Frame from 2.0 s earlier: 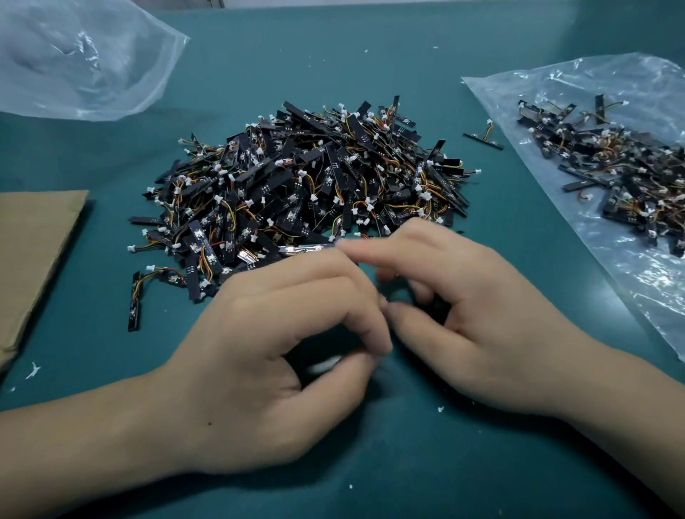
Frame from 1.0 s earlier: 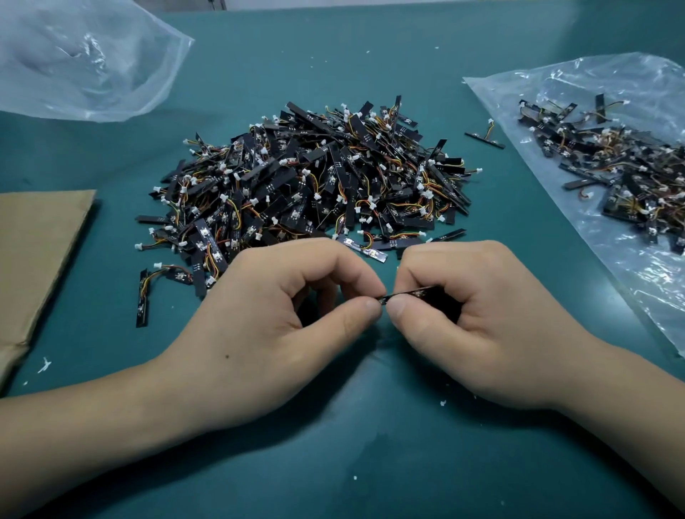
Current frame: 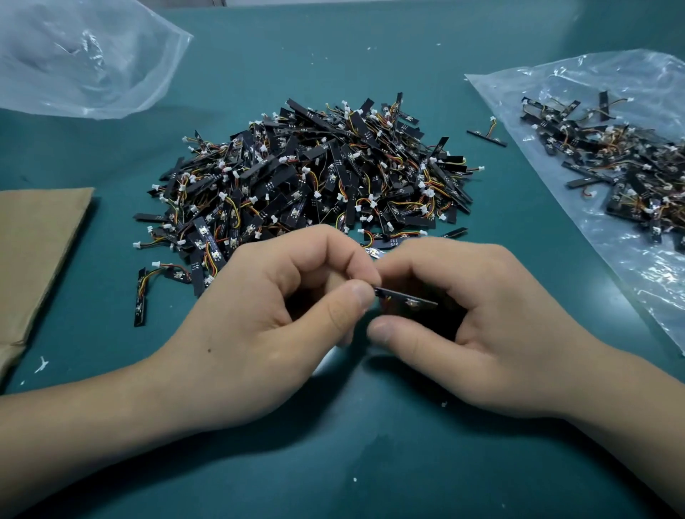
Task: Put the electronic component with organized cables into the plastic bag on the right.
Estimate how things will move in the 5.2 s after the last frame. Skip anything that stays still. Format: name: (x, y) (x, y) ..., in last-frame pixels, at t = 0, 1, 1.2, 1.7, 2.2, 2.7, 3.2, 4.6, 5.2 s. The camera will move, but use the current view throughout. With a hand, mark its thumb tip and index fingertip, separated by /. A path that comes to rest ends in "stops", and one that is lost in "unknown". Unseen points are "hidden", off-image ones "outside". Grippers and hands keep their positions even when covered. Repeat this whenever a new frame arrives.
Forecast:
black circuit strip with wires and white plug: (398, 296) (385, 328) (384, 323) (384, 328) (380, 325) (381, 338) (378, 322) (378, 323) (364, 305)
left hand: (371, 290)/(373, 294) (366, 342)/(347, 371) (366, 341)/(347, 370) (359, 345)/(345, 374) (355, 336)/(334, 368) (350, 344)/(321, 367) (358, 344)/(342, 372) (375, 326)/(351, 355) (350, 310)/(339, 338)
right hand: (373, 317)/(376, 303) (397, 327)/(414, 350) (400, 323)/(425, 345) (402, 331)/(428, 360) (393, 333)/(417, 362) (396, 341)/(420, 362) (391, 326)/(416, 354) (393, 329)/(418, 358) (378, 308)/(385, 293)

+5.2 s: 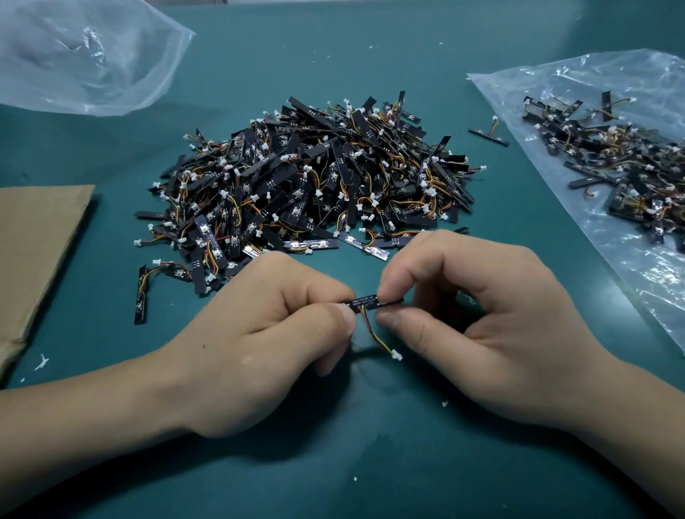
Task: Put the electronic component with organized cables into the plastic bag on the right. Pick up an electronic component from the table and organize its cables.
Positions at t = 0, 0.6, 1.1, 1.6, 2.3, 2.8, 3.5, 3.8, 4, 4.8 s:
black circuit strip with wires and white plug: (365, 304) (386, 279) (388, 284) (389, 297) (386, 298) (385, 292) (380, 274) (399, 270) (597, 97) (564, 149)
black circuit strip with wires and white plug: (426, 250) (426, 250) (426, 250) (426, 250) (426, 250) (426, 250) (426, 250) (426, 250) (426, 250) (406, 264)
left hand: (352, 309)/(340, 337) (375, 285)/(361, 285) (376, 288)/(368, 291) (379, 300)/(362, 316) (379, 302)/(364, 303) (377, 296)/(363, 301) (367, 277)/(360, 284) (363, 277)/(374, 239) (368, 291)/(372, 290) (374, 318)/(381, 323)
right hand: (379, 307)/(386, 292) (397, 278)/(404, 275) (399, 285)/(420, 258) (399, 293)/(416, 268) (399, 291)/(420, 280) (398, 284)/(450, 285) (390, 277)/(406, 289) (417, 277)/(451, 333) (466, 203)/(439, 187) (403, 272)/(397, 263)

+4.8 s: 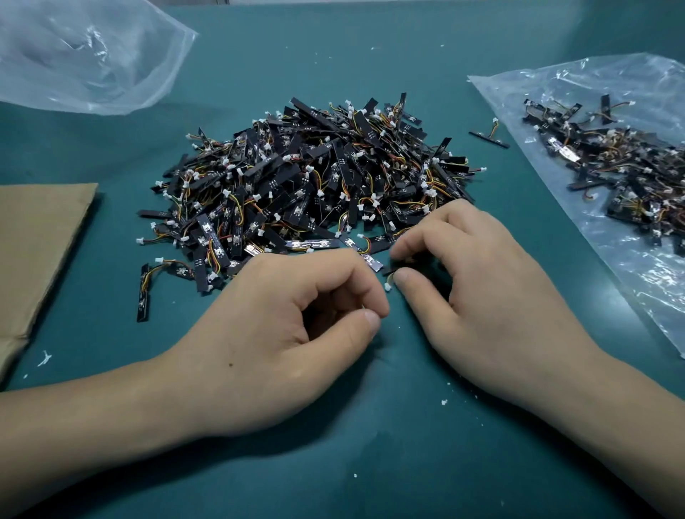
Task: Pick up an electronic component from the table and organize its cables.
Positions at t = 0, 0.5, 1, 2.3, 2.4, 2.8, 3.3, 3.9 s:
black circuit strip with wires and white plug: (407, 263) (383, 279) (386, 292) (391, 300) stops
left hand: (375, 316)/(382, 321) (384, 298)/(378, 258) (376, 287)/(358, 300) (380, 308)/(385, 330) (379, 305)/(380, 333) (376, 307)/(373, 332) (380, 302)/(370, 335) (378, 311)/(376, 334)
right hand: (403, 272)/(398, 263) (394, 272)/(389, 274) (393, 276)/(419, 321) (399, 287)/(411, 335) (399, 286)/(408, 333) (395, 287)/(408, 334) (397, 295)/(413, 341) (390, 297)/(410, 341)

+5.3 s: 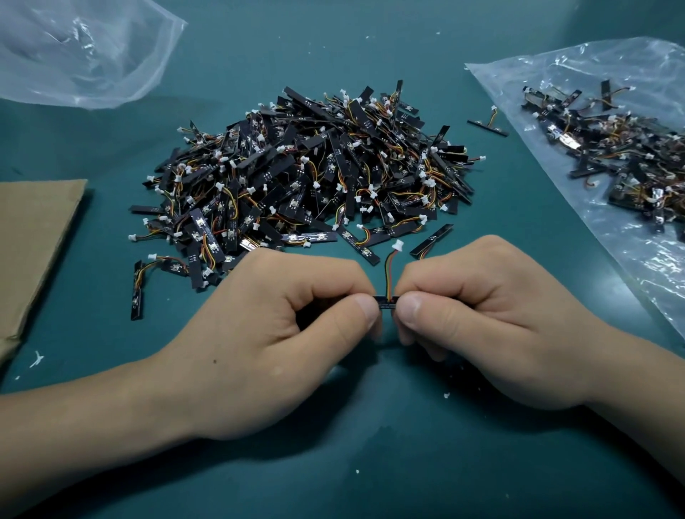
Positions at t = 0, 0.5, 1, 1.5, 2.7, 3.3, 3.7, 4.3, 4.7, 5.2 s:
black circuit strip with wires and white plug: (387, 303) (389, 304) (386, 295) (385, 302) (385, 321) (379, 327) (381, 323) (379, 320) stops
left hand: (378, 302)/(376, 315) (379, 304)/(376, 320) (374, 300)/(373, 310) (375, 307)/(370, 318) (379, 324)/(378, 334) (366, 328)/(359, 335) (366, 328)/(355, 333) (379, 324)/(353, 328) (370, 319)/(347, 324) (382, 314)/(356, 314)
right hand: (399, 288)/(412, 336) (397, 292)/(417, 336) (400, 285)/(410, 332) (399, 289)/(411, 338) (406, 323)/(433, 340) (399, 323)/(438, 334) (403, 325)/(437, 334) (402, 318)/(434, 331) (399, 315)/(438, 330) (398, 314)/(440, 330)

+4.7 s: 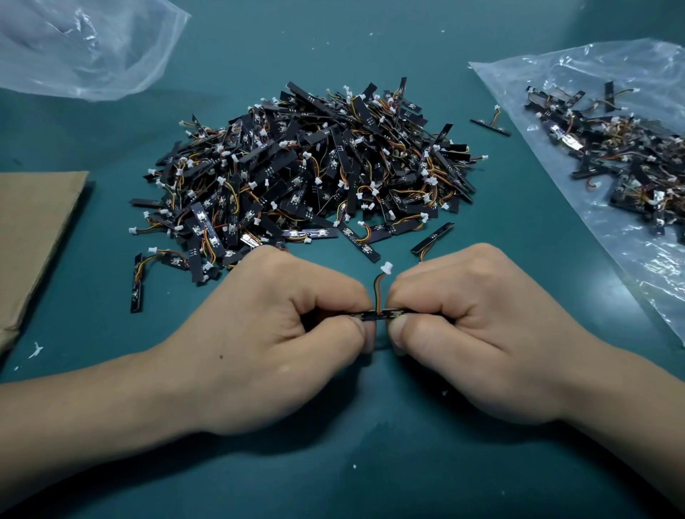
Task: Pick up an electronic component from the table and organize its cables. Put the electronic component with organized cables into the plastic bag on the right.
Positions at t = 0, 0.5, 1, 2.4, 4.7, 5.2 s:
black circuit strip with wires and white plug: (432, 239) (432, 239) (432, 239) hidden (384, 279) (395, 259)
left hand: (370, 314)/(347, 319) (382, 310)/(356, 310) (381, 307)/(358, 314) (370, 311)/(397, 286) unknown
right hand: (399, 311)/(437, 327) (398, 310)/(440, 327) (397, 312)/(429, 334) (415, 236)/(394, 260) (377, 277)/(387, 300) (393, 264)/(394, 287)

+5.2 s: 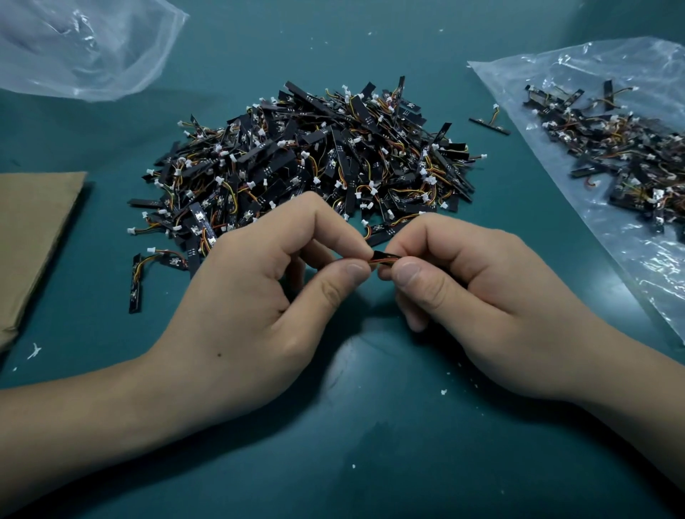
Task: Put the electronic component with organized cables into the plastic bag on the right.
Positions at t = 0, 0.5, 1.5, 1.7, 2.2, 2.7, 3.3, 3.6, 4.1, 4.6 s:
black circuit strip with wires and white plug: (394, 259) (400, 259) (397, 258) (397, 258) (398, 266) (398, 270) (395, 277) (394, 278) (391, 283) (389, 290)
left hand: (361, 269)/(367, 263) (369, 270)/(365, 263) (371, 276)/(367, 273) (373, 277)/(366, 274) (374, 276)/(378, 269) (367, 270)/(383, 274) (370, 286)/(390, 287) (368, 277)/(387, 287) (360, 285)/(376, 289) (370, 291)/(376, 296)
right hand: (391, 264)/(393, 287) (411, 243)/(399, 281) (392, 254)/(401, 287) (394, 257)/(402, 288) (395, 263)/(407, 292) (397, 265)/(410, 297) (395, 273)/(411, 302) (393, 274)/(408, 301) (391, 276)/(403, 304) (389, 282)/(402, 308)

